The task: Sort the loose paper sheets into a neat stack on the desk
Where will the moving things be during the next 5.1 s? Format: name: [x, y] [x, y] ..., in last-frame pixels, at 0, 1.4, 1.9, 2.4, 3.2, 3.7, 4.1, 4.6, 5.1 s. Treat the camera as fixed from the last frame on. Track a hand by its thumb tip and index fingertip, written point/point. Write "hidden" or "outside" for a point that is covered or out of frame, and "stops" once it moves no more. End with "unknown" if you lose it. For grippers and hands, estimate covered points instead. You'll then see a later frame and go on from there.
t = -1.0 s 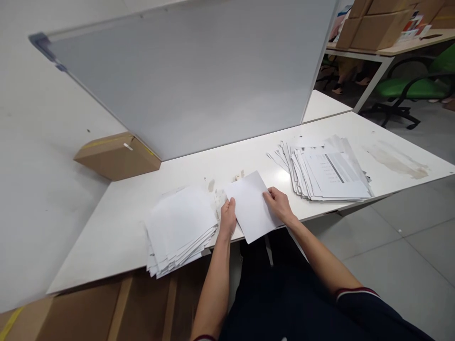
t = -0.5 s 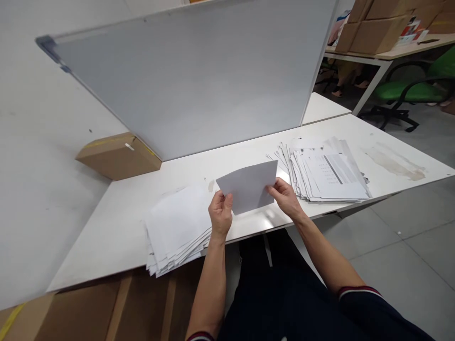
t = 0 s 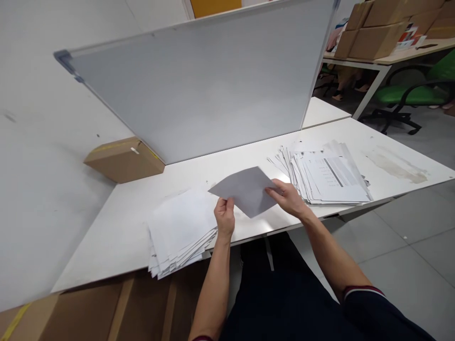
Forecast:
set of white paper sheets: [247, 190] [273, 210] [231, 201] [183, 221] stops
set of white paper sheets: [333, 174] [333, 174] [333, 174] [333, 174] [306, 173] [260, 201] [270, 198] [259, 208] [250, 201]
left hand: [231, 199]/[231, 196] [236, 203]/[244, 191] unknown
right hand: [268, 189]/[263, 187] [281, 207]/[280, 208] [246, 196]/[242, 195] [241, 191]/[238, 188] [316, 173]/[314, 175] [282, 199]/[288, 202] [308, 183]/[306, 190] [282, 195]/[280, 192] [318, 179]/[317, 178]

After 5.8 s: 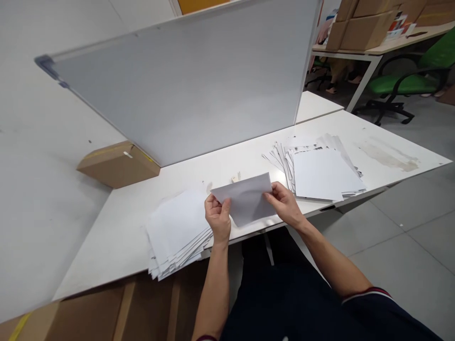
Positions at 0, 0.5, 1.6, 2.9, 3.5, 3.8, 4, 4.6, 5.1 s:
set of white paper sheets: [246, 199] [243, 194] [269, 209] [180, 223] stops
set of white and table-printed sheets: [324, 174] [324, 174] [324, 174] [324, 174] [319, 173] [298, 175] [289, 179] [264, 207] [264, 205]
left hand: [228, 199]/[219, 194] [225, 200]/[227, 202] [235, 199]/[241, 187] [239, 197]/[241, 187] [236, 199]/[240, 186] [238, 196]/[240, 188] [246, 193]/[252, 192] [252, 201]/[250, 192] [251, 201]/[249, 192]
right hand: [265, 194]/[265, 193] [261, 193]/[258, 189] [275, 200]/[275, 199] [223, 194]/[225, 194] [294, 198]/[300, 182] [310, 184]/[306, 177] [306, 184]/[297, 179] [313, 184]/[327, 175] [313, 189]/[319, 182]

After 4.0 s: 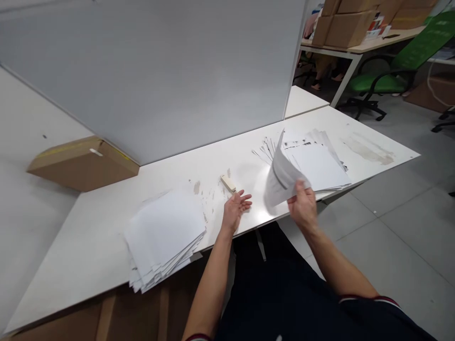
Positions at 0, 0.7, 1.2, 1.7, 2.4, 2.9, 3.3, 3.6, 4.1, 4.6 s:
set of white and table-printed sheets: [283, 177] [256, 209] [255, 208] [256, 207] [254, 199] [244, 191] [242, 194] [238, 191] [251, 189] [250, 195]
left hand: [237, 193]/[243, 190] [243, 200]/[241, 191] [243, 200]/[240, 190] [237, 197]/[238, 190] [242, 200]/[219, 181] [225, 196]/[226, 192] [221, 197]/[222, 204] [218, 196]/[219, 198] [227, 200]/[213, 188] [229, 202]/[230, 199]
right hand: [298, 181]/[288, 176] [303, 180]/[316, 171] [304, 185]/[309, 177] [304, 179]/[304, 189] [273, 197]/[267, 191] [261, 191]/[257, 186] [260, 191]/[257, 187] [257, 194]/[254, 189] [267, 181]/[261, 184] [264, 190]/[269, 193]

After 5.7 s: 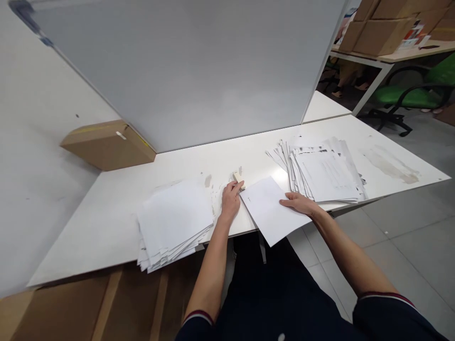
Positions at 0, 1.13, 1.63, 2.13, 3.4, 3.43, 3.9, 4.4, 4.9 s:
set of white and table-printed sheets: [273, 210] [200, 206] [175, 215] stops
set of text-printed sheets: [328, 174] [328, 174] [328, 174] hidden [239, 188] [238, 188] [245, 193] [247, 194] [250, 186]
right hand: [279, 201]/[279, 205] [223, 192]/[223, 195] [261, 174]/[263, 176] unknown

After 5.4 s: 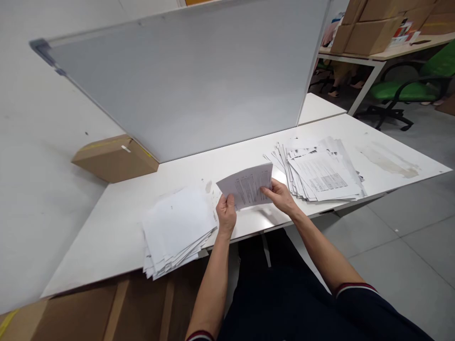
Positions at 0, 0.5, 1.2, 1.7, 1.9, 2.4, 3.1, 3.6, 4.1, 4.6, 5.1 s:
set of text-printed sheets: [246, 187] [263, 201] [279, 215] [272, 210] [271, 210] [270, 209] [227, 200] [180, 223] stops
set of sheets with drawings and print: [325, 174] [325, 174] [325, 174] [325, 174] [325, 174] [325, 174] [325, 174] [325, 174] [322, 173] [302, 172] [268, 201]
left hand: [232, 197]/[233, 192] [249, 213]/[245, 202] [239, 198]/[247, 186] [234, 200]/[245, 189] stops
right hand: [263, 188]/[260, 186] [282, 195]/[272, 198] [282, 204]/[283, 206] [276, 201]/[277, 203] [277, 201]/[277, 203] [275, 200]/[276, 202] [239, 188]/[236, 188] [235, 189]/[232, 186] [298, 174]/[305, 171] [309, 168]/[307, 169] [289, 184]/[292, 186]

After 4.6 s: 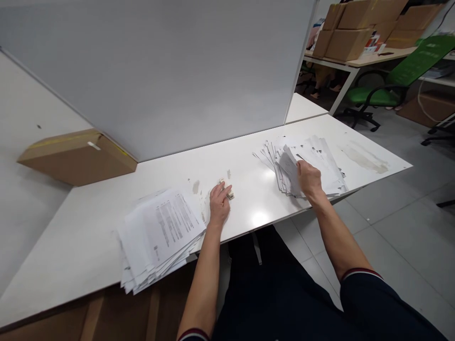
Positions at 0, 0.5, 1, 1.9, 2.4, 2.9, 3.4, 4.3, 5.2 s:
set of sheets with drawings and print: [291, 170] [261, 201] [255, 205] [252, 208] [254, 206] [254, 209] [250, 189] [276, 222] [259, 213]
left hand: [224, 197]/[231, 188] [236, 192]/[239, 189] [233, 195]/[229, 200] [226, 195]/[230, 195] [226, 195]/[232, 195] [229, 195]/[233, 194] [227, 198]/[227, 193] [223, 197]/[223, 194] [222, 204]/[230, 191]
right hand: [298, 166]/[296, 166] [281, 182]/[284, 184] [280, 183]/[284, 191] [275, 181]/[272, 186] [274, 183]/[279, 192] [261, 188]/[267, 194] [265, 190]/[259, 184] [280, 209]/[279, 211] [264, 204]/[264, 205]

